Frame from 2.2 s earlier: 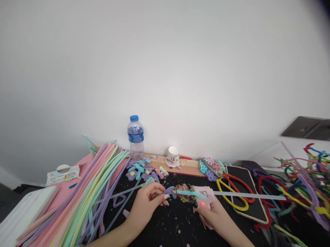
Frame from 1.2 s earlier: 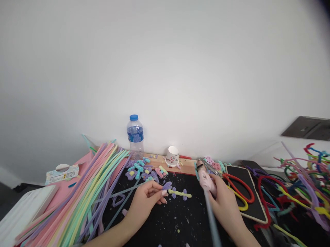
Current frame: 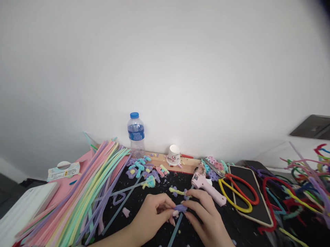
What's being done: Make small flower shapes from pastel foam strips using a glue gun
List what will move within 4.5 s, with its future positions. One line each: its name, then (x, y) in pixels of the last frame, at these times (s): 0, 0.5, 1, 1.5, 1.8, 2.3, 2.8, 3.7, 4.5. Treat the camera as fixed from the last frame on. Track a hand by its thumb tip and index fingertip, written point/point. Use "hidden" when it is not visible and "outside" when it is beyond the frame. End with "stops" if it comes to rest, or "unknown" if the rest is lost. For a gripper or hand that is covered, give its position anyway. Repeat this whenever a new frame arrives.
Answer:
left hand: (177, 211)/(176, 213) (177, 208)/(176, 210) (178, 208)/(176, 208) (178, 208)/(176, 209) (178, 208)/(177, 207) (177, 209)/(177, 205) (175, 213)/(178, 205) (175, 213)/(179, 207) (175, 213)/(178, 203)

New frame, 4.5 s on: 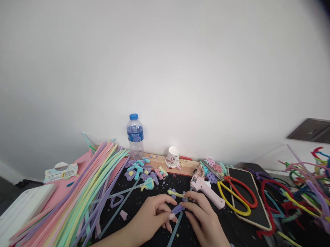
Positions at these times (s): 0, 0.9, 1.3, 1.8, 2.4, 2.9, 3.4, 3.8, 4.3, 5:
left hand: (174, 216)/(177, 206) (173, 217)/(178, 207) (173, 217)/(178, 207) (174, 217)/(178, 209) (174, 218)/(178, 208) (174, 217)/(176, 206) (174, 215)/(176, 205) (176, 217)/(176, 206) (173, 214)/(175, 206) (170, 201)/(171, 196)

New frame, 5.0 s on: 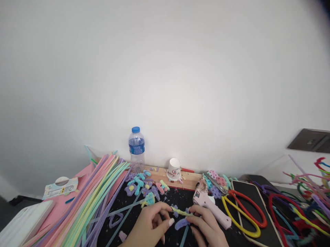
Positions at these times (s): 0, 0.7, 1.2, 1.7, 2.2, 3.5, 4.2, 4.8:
short folded purple strip: (181, 224) (191, 208) (193, 207) (182, 214) (169, 212) stops
left hand: (172, 219)/(173, 213) (166, 207)/(171, 213) (162, 201)/(168, 206) (160, 200)/(169, 196) (158, 215)/(166, 211) (161, 216)/(163, 218) outside (164, 227)/(151, 237)
right hand: (195, 225)/(188, 221) (204, 214)/(198, 207) (204, 215)/(198, 207) (193, 215)/(187, 211) (182, 211)/(172, 208) (185, 203)/(182, 207) (186, 206)/(181, 210) (184, 213)/(183, 226)

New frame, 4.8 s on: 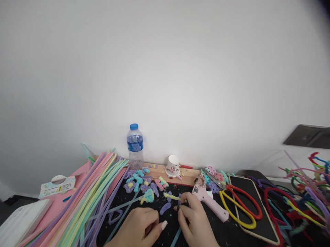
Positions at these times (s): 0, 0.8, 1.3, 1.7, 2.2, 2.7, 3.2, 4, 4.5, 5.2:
short folded purple strip: (166, 208) (166, 208) (166, 208) (167, 212) (165, 215) (166, 213) (166, 209) (166, 207) (169, 214) (170, 211)
left hand: (163, 223)/(150, 232) (161, 216)/(148, 229) (160, 214)/(165, 210) (159, 209)/(166, 212) (164, 207)/(169, 211) (163, 209)/(167, 202) (157, 209)/(163, 212) (157, 207)/(163, 209) (161, 214)/(168, 217) (160, 210)/(161, 208)
right hand: (183, 208)/(182, 220) (182, 212)/(179, 224) (182, 208)/(174, 203) (179, 212)/(171, 209) (176, 215)/(169, 221) (182, 205)/(176, 205) (182, 206)/(175, 205) (181, 209)/(174, 203) (177, 209)/(172, 210) (179, 206)/(175, 211)

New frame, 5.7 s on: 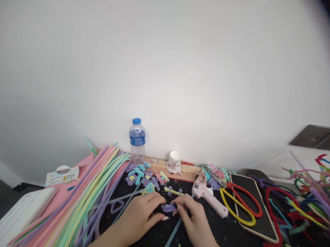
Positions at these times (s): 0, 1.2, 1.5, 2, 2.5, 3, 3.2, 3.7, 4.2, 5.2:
short folded purple strip: (169, 208) (169, 218) (169, 217) (178, 203) (177, 201) (177, 201) (177, 202) (177, 202) (177, 202) (174, 203)
left hand: (163, 213)/(166, 207) (166, 219)/(162, 224) (168, 218)/(158, 223) (157, 196)/(155, 207) (158, 198)/(155, 208) (157, 192)/(146, 204) (155, 188)/(152, 206) (157, 188)/(159, 198) (160, 193)/(155, 200) (162, 205)/(163, 197)
right hand: (177, 203)/(173, 208) (177, 206)/(178, 219) (178, 205)/(180, 218) (184, 197)/(183, 205) (184, 196)/(183, 202) (184, 196)/(183, 203) (184, 196)/(182, 203) (184, 196)/(182, 204) (184, 196)/(183, 205) (180, 198)/(178, 202)

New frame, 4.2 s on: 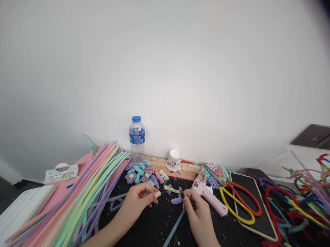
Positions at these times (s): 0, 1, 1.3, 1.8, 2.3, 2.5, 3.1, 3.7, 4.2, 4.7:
short folded purple strip: (176, 200) (174, 201) (172, 203) (168, 201) (164, 198) (165, 200) (163, 201) (165, 204) stops
left hand: (160, 192)/(154, 198) (162, 203)/(163, 195) (165, 207)/(169, 205) (162, 200)/(164, 205) (158, 196)/(161, 200) (157, 199)/(163, 199) (154, 198)/(162, 200) (158, 200)/(163, 200) (160, 204)/(167, 207) (158, 201)/(163, 206)
right hand: (183, 194)/(182, 203) (180, 196)/(178, 200) (178, 197)/(178, 204) (181, 194)/(179, 201) (179, 201)/(179, 207) (183, 197)/(186, 204) (183, 194)/(184, 195) (177, 207)/(169, 207) (179, 206)/(171, 206) (179, 207)/(170, 201)

